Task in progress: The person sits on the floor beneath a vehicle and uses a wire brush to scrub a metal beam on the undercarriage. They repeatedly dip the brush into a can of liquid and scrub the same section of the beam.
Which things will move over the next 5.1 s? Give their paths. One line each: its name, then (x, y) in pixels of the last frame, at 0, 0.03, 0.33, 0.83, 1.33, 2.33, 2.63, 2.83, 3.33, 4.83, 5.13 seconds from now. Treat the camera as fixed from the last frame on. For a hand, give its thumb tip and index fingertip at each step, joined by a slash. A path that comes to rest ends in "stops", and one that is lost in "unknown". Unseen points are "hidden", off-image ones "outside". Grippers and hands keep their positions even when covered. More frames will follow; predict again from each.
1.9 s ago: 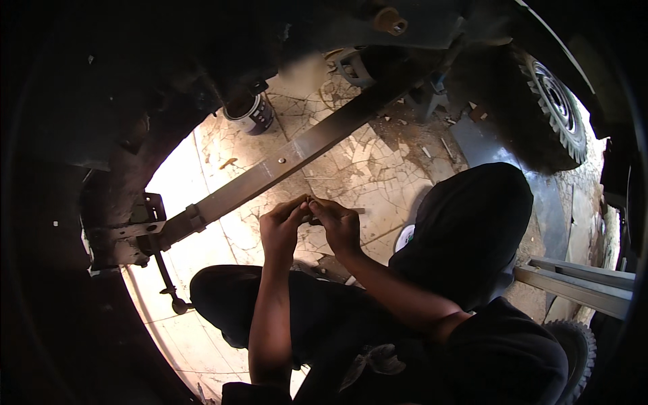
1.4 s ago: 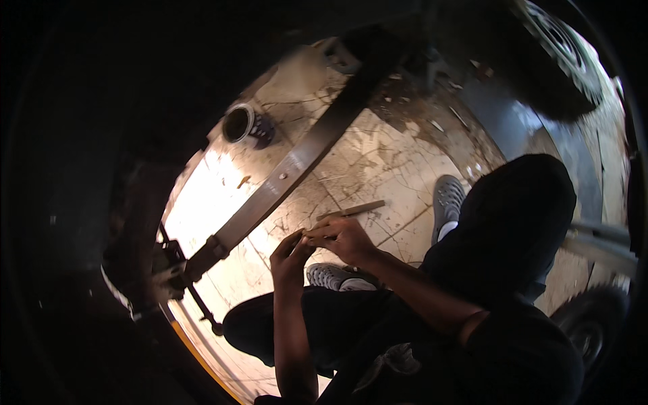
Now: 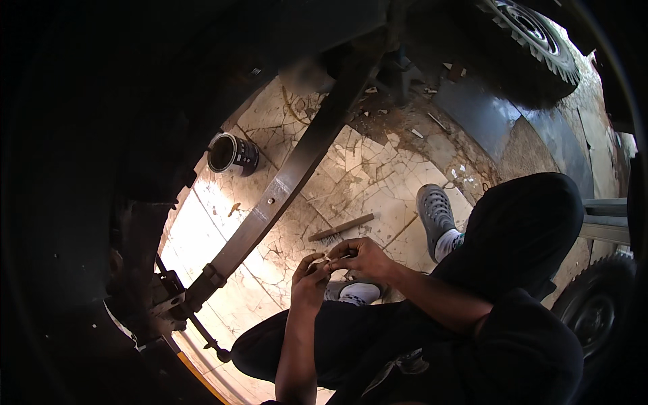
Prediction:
small dark piece of sandpaper: (326, 261) (327, 261) (334, 264) (369, 215) (310, 150) (311, 148) (292, 149) (292, 144) (296, 152) (289, 164) (315, 155)
left hand: (327, 266)/(326, 258) (328, 266)/(326, 255) (328, 266)/(323, 255) (333, 253)/(323, 244) (312, 218)/(300, 213) (244, 191)/(255, 198) (252, 189)/(256, 205) (257, 187)/(259, 203) (263, 181)/(264, 197) (254, 191)/(259, 197) (255, 193)/(259, 200)
right hand: (332, 265)/(331, 258) (331, 266)/(331, 258) (333, 273)/(330, 265) (356, 219)/(354, 213) (304, 158)/(302, 153) (312, 155)/(307, 151) (296, 155)/(290, 153) (293, 148)/(288, 145) (293, 158)/(291, 154) (288, 172)/(284, 167) (315, 163)/(310, 158)

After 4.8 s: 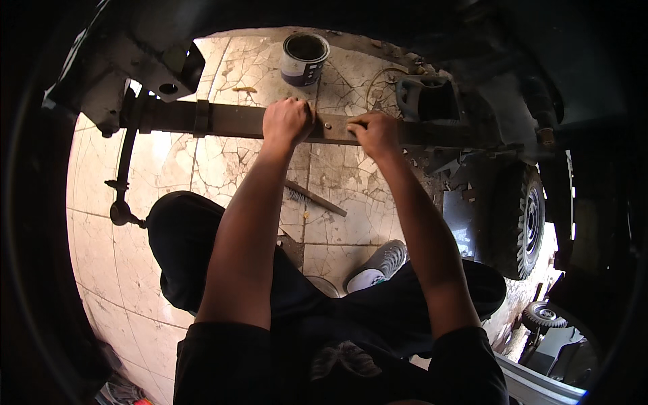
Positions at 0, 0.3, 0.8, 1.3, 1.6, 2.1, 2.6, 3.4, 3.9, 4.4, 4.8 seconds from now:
small dark piece of sandpaper: (357, 124) (379, 141) (348, 144) (354, 189) (366, 142) (343, 144) (363, 142) hidden hidden (346, 202) (365, 173)
left hand: (309, 104)/(299, 111) (308, 106)/(298, 113) (308, 109)/(296, 112) (303, 105)/(289, 113) (306, 102)/(290, 111) (306, 101)/(288, 113) (306, 101)/(289, 113) (310, 101)/(293, 111) (305, 105)/(290, 115) (308, 104)/(296, 105) (363, 166)/(359, 163)
right hand: (350, 126)/(351, 119) (372, 144)/(373, 138) (342, 149)/(343, 141) (349, 181)/(351, 180) (361, 133)/(368, 134) (338, 138)/(341, 139) (360, 137)/(360, 140) (396, 141)/(396, 142) (409, 137)/(409, 139) (337, 190)/(338, 190) (375, 173)/(370, 173)

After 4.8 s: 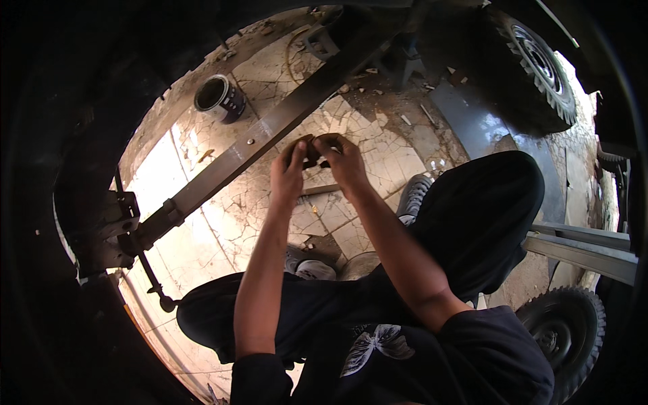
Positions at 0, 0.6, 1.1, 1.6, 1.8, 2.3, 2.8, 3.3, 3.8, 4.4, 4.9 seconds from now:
small dark piece of sandpaper: (312, 148) (284, 168) (306, 175) (310, 146) (314, 120) (324, 110) (334, 110) (300, 104) (302, 99) (310, 94) hidden
left hand: (302, 144)/(304, 142) (281, 173)/(279, 166) (303, 177)/(299, 173) (306, 149)/(303, 145) (306, 123)/(300, 117) (317, 113)/(311, 108) (323, 113)/(325, 108) (300, 123)/(299, 104) (307, 122)/(304, 98) (312, 113)/(307, 96) (312, 112)/(307, 98)
right hand: (316, 142)/(317, 143) (287, 164)/(289, 160) (312, 176)/(315, 177) (317, 143)/(318, 142) (318, 131)/(317, 126) (349, 127)/(338, 126) (350, 117)/(344, 116) (358, 123)/(353, 121) (373, 142)/(370, 139) (356, 113)/(352, 110) (389, 118)/(383, 114)

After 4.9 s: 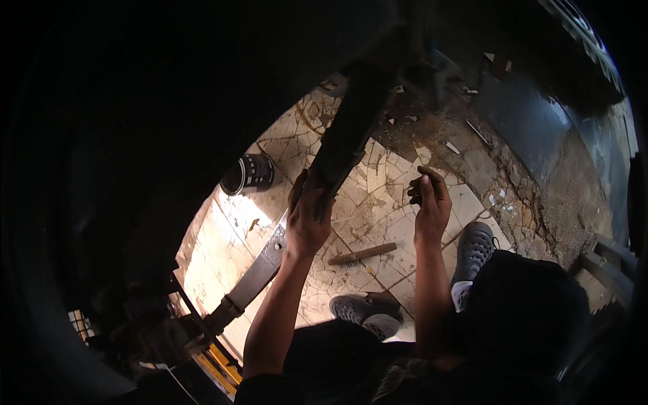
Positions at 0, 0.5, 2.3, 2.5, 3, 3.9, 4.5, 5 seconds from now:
left hand: (331, 197)/(319, 187) (329, 199)/(317, 189) (332, 194)/(317, 179) (337, 188)/(322, 174) (319, 182)/(307, 165) (322, 182)/(297, 157) (356, 186)/(321, 159) (350, 183)/(316, 146)
right hand: (425, 176)/(418, 169) (398, 164)/(393, 153) (353, 120)/(350, 111) (356, 111)/(355, 101) (332, 103)/(354, 83) (321, 113)/(354, 101) (371, 152)/(367, 134) (379, 135)/(371, 134)

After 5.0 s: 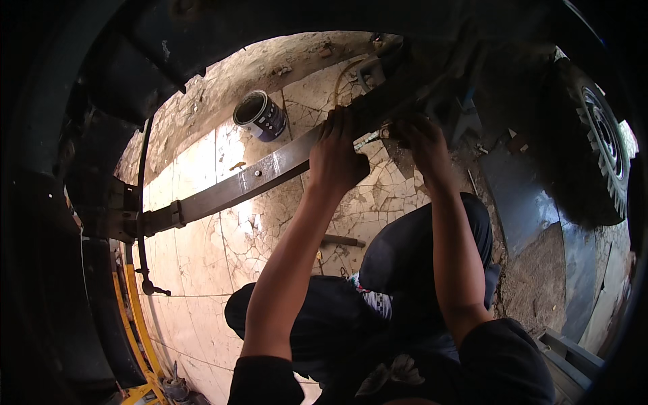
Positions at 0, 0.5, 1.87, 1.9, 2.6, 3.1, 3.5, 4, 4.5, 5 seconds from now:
small dark piece of sandpaper: hidden hidden (288, 156) (286, 156) (277, 169) (276, 158) (274, 157) (272, 155) (269, 154) (268, 184)
left hand: (355, 154)/(347, 107) (352, 160)/(340, 119) (293, 184)/(279, 152) (290, 180)/(276, 148) (297, 197)/(272, 166) (293, 182)/(269, 154) (296, 182)/(266, 152) (304, 178)/(268, 147) (299, 181)/(264, 147) (293, 210)/(263, 180)
right hand: (400, 127)/(393, 124) (405, 127)/(403, 114) (382, 145)/(402, 117) (381, 146)/(402, 117) (345, 155)/(350, 125) (334, 165)/(335, 133) (335, 167)/(338, 134) (321, 186)/(315, 171) (318, 198)/(310, 185) (312, 200)/(304, 191)

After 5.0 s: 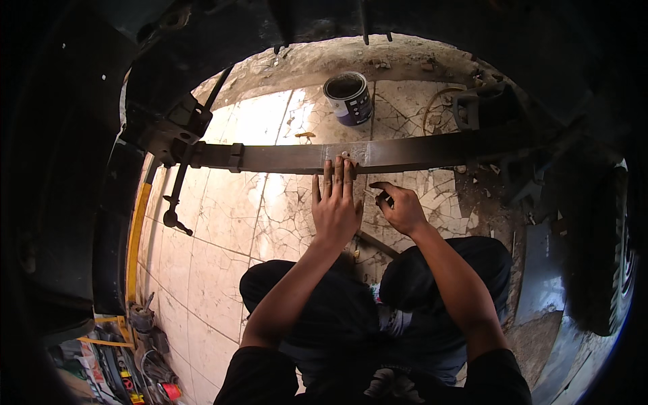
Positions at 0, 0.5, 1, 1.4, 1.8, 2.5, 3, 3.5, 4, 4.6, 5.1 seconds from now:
small dark piece of sandpaper: (347, 167) (341, 159) (340, 157) (339, 160) (342, 150) (344, 158) (341, 151) (330, 139) (344, 145) (338, 145) (338, 148)
left hand: (360, 202)/(346, 162) (342, 190)/(337, 152) (334, 180)/(334, 149) (337, 182)/(334, 152) (343, 176)/(336, 141) (347, 189)/(338, 150) (344, 183)/(334, 143) (329, 166)/(325, 131) (357, 179)/(341, 136) (350, 178)/(334, 138) (347, 180)/(330, 143)
right hand: (380, 199)/(376, 187) (380, 201)/(376, 192) (386, 208)/(382, 199) (390, 214)/(385, 203) (386, 219)/(380, 205) (380, 214)/(375, 202) (381, 211)/(378, 200) (385, 211)/(379, 204) (383, 215)/(376, 205) (380, 214)/(373, 206) (378, 223)/(370, 214)

